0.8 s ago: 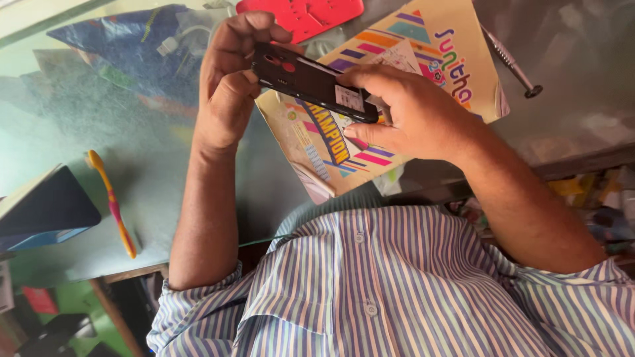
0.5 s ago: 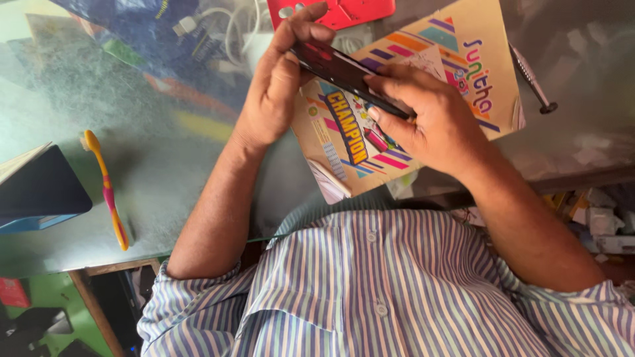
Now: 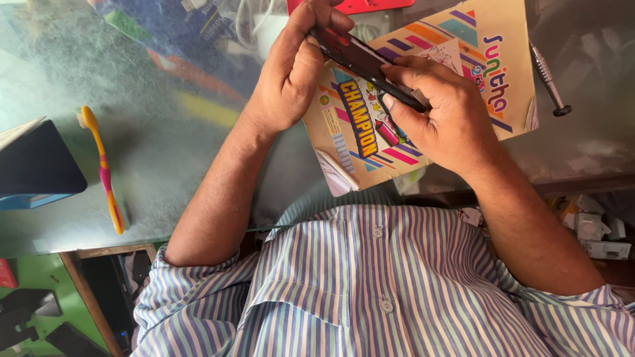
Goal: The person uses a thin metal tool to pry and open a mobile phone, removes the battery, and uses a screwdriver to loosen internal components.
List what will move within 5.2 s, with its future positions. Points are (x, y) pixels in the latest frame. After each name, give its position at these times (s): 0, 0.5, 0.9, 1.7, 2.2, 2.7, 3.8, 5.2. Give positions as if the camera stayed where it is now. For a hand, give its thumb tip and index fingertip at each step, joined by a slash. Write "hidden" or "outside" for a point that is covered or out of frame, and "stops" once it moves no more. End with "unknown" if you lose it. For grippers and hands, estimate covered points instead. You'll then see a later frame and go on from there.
black mobile phone: (367, 68) (366, 67) (371, 70) (373, 67) (372, 66) (372, 65) (376, 73) (385, 62)
left hand: (311, 36)/(333, 20) (325, 50)/(331, 29) (325, 67)/(338, 23) (317, 51)/(331, 9) (323, 57)/(333, 8) (327, 51)/(345, 17) (330, 45)/(348, 28) (358, 44)/outside
right hand: (389, 99)/(391, 70) (386, 97)/(388, 69) (390, 105)/(391, 71) (391, 104)/(393, 69) (390, 103)/(392, 69) (392, 101)/(391, 69) (371, 120)/(391, 59) (377, 102)/(394, 63)

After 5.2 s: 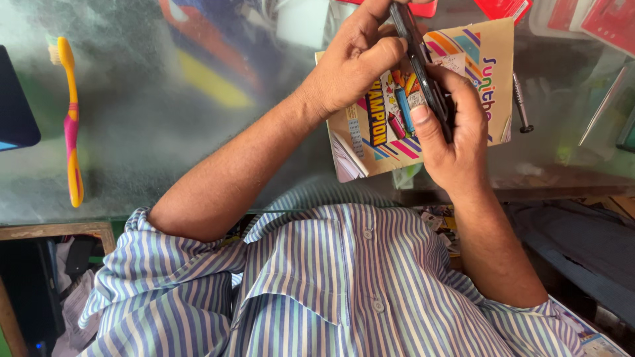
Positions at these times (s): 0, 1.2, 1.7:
left hand: (399, 49)/outside (395, 42)/(412, 6) (387, 40)/(409, 12)

